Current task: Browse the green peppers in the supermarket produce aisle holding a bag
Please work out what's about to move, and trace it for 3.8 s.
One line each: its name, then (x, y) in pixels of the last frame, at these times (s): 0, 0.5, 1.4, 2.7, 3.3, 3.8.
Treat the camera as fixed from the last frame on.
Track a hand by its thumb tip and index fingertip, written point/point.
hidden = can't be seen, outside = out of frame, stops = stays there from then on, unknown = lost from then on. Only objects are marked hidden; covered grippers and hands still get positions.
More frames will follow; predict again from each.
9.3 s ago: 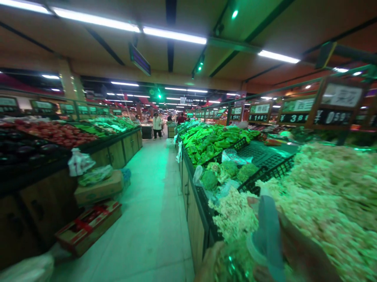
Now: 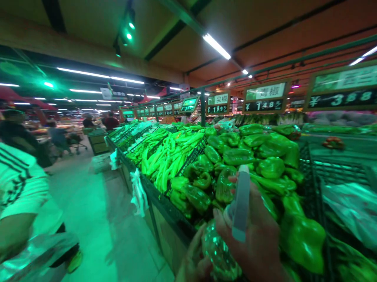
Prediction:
clear spray bottle with grey trigger head: (230, 222) (240, 213) (206, 198) (199, 198) (192, 201) (190, 201)
left hand: (209, 254)/(208, 224) (217, 239)/(221, 217) (191, 222)/(201, 204) (186, 221)/(198, 201) (180, 229)/(190, 207) (177, 229)/(181, 208)
right hand: (221, 205)/(237, 177) (231, 194)/(244, 177) (198, 185)/(208, 167) (192, 185)/(200, 164) (185, 190)/(193, 167) (182, 190)/(191, 168)

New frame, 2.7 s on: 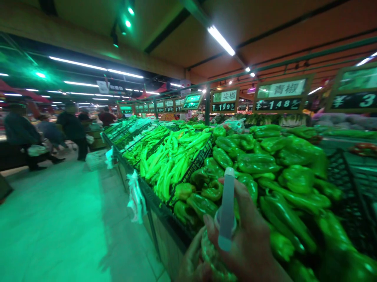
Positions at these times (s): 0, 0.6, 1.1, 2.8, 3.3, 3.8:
clear spray bottle with grey trigger head: (222, 228) (213, 231) (208, 228) (116, 192) (125, 187) (147, 171)
left hand: (207, 264)/(214, 222) (196, 273)/(203, 230) (190, 268)/(192, 231) unknown
right hand: (214, 210)/(225, 180) (204, 216)/(214, 183) (199, 216)/(211, 184) (116, 189)/(132, 168) (125, 182)/(141, 168) (146, 167)/(160, 156)

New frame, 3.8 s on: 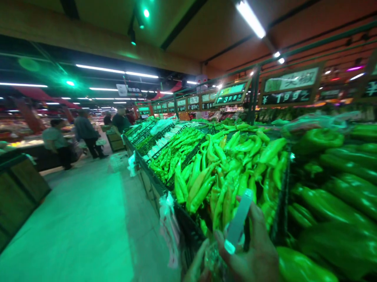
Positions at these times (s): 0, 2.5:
clear spray bottle with grey trigger head: (227, 238) (178, 217)
right hand: (220, 225)/(243, 198) (168, 197)/(183, 188)

